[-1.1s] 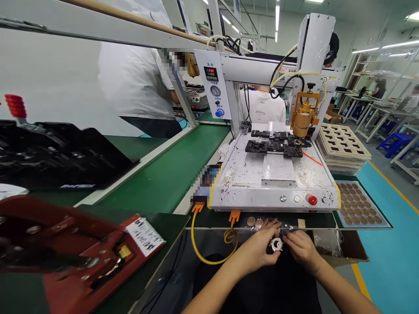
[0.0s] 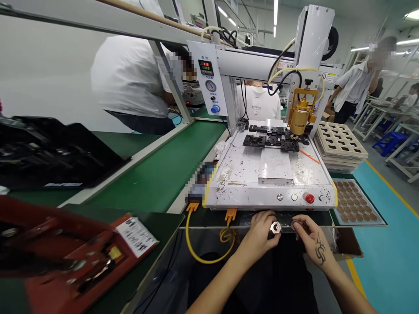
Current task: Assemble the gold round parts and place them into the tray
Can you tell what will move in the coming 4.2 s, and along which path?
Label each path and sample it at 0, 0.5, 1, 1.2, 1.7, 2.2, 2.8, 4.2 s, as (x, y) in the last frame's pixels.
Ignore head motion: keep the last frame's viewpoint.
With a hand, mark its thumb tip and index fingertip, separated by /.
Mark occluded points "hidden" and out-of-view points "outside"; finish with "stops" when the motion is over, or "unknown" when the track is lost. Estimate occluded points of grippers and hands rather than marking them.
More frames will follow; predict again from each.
gold round case: (276, 228) (265, 239) (260, 251) (258, 254) (259, 258) (261, 257) (256, 256) (190, 246)
small brown disc: (295, 227) (286, 236) (278, 251) (273, 252) (259, 259) (262, 258) (257, 254) (193, 242)
clear film strip with brown discs: (285, 222) (267, 220) (267, 220) (267, 220) hidden hidden hidden hidden
left hand: (275, 235)/(279, 226) (274, 249)/(267, 231) (255, 249)/(263, 237) (254, 255)/(263, 239) (255, 259)/(264, 241) (258, 260)/(266, 241) (257, 262)/(255, 231) outside
right hand: (296, 223)/(292, 221) (285, 234)/(288, 235) (280, 244)/(284, 255) (276, 246)/(282, 257) (265, 251)/(270, 262) (267, 251)/(272, 261) (264, 255)/(258, 251) (202, 248)/(195, 234)

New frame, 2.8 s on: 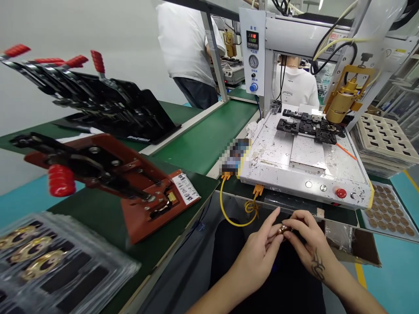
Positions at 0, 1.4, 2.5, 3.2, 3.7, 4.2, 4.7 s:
gold round case: (283, 229) (240, 199) (173, 194) (152, 214) stops
gold round case: (160, 208) (160, 208) hidden outside outside outside hidden
small brown disc: (283, 229) (237, 201) (169, 195) (130, 219) hidden hidden hidden
red-handled press lever: (62, 180) (53, 186) (31, 112) (31, 112) outside (49, 187) (49, 187)
left hand: (283, 235)/(281, 208) (102, 183)/(79, 217) unknown
right hand: (289, 232)/(283, 226) (241, 209)/(236, 195) (171, 202)/(170, 194) (126, 192)/(154, 192) unknown

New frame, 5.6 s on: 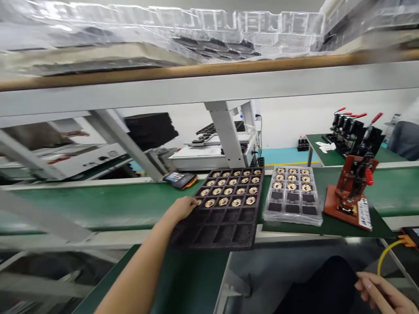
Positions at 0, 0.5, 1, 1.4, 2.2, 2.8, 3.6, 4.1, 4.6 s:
gold round case: (306, 188) (305, 186) (360, 207) outside hidden hidden hidden hidden hidden
left hand: (205, 200)/(203, 198) (304, 183)/(302, 183) (351, 203)/(353, 208) outside unknown

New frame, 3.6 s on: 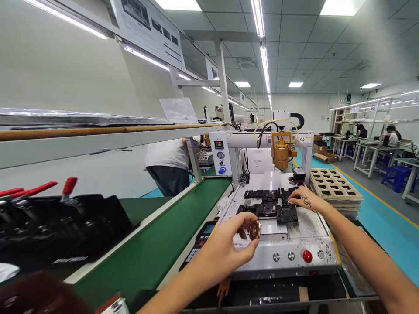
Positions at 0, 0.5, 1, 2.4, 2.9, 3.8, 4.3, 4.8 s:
gold round case: (254, 229) (277, 308) outside (267, 303) (269, 306) outside outside outside
gold round case: (292, 197) (284, 193) stops
clear film strip with brown discs: hidden hidden (262, 292) (280, 291) (284, 293) (257, 294) stops
left hand: (254, 238)/(260, 228) outside/(278, 304) outside outside/(274, 300) outside/(276, 302) outside/(260, 310) outside outside
right hand: (289, 199)/(290, 199) (325, 244)/(330, 236) (292, 306)/(277, 297) outside (297, 290)/(295, 290) (279, 312)/outside outside outside

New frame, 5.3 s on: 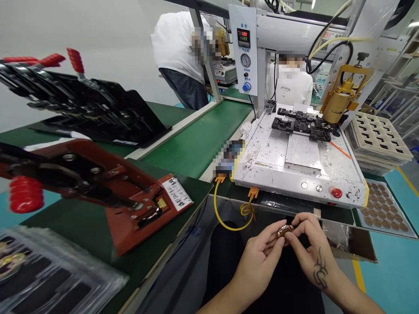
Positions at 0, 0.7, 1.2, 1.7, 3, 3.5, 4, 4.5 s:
gold round case: (285, 230) (272, 226) (249, 241) (228, 211) (142, 212) (127, 230) stops
gold round case: (148, 216) (148, 216) (148, 216) (148, 216) (57, 257) outside hidden outside
small brown disc: hidden hidden hidden hidden (46, 260) hidden hidden outside
small brown disc: (285, 229) (272, 224) (251, 240) (230, 208) (144, 210) (124, 227) hidden hidden
red-handled press lever: (26, 194) (26, 194) (26, 194) (8, 191) outside outside outside outside
left hand: (287, 237)/(289, 222) (275, 232)/(270, 230) (249, 240)/(249, 242) (25, 177)/outside (64, 267)/(73, 255) unknown
right hand: (290, 232)/(294, 242) (275, 226)/(276, 229) (259, 239)/(240, 229) (234, 216)/(229, 199) (148, 217)/(146, 209) (121, 208)/(146, 203) unknown

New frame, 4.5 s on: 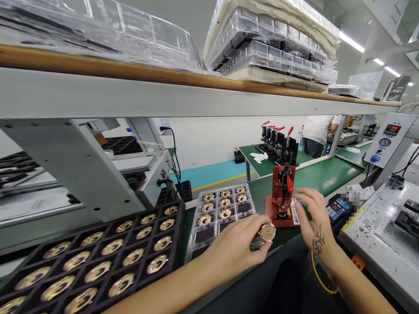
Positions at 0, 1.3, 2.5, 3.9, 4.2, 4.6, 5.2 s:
gold round case: (267, 232) (138, 293) hidden hidden hidden hidden hidden
gold round case: (225, 213) (225, 213) (292, 219) hidden outside outside outside
left hand: (263, 241)/(272, 228) (133, 299)/(137, 303) (288, 215)/(292, 221) outside outside outside outside
right hand: (298, 205)/(291, 198) (299, 292)/(292, 288) (355, 285)/(339, 281) unknown

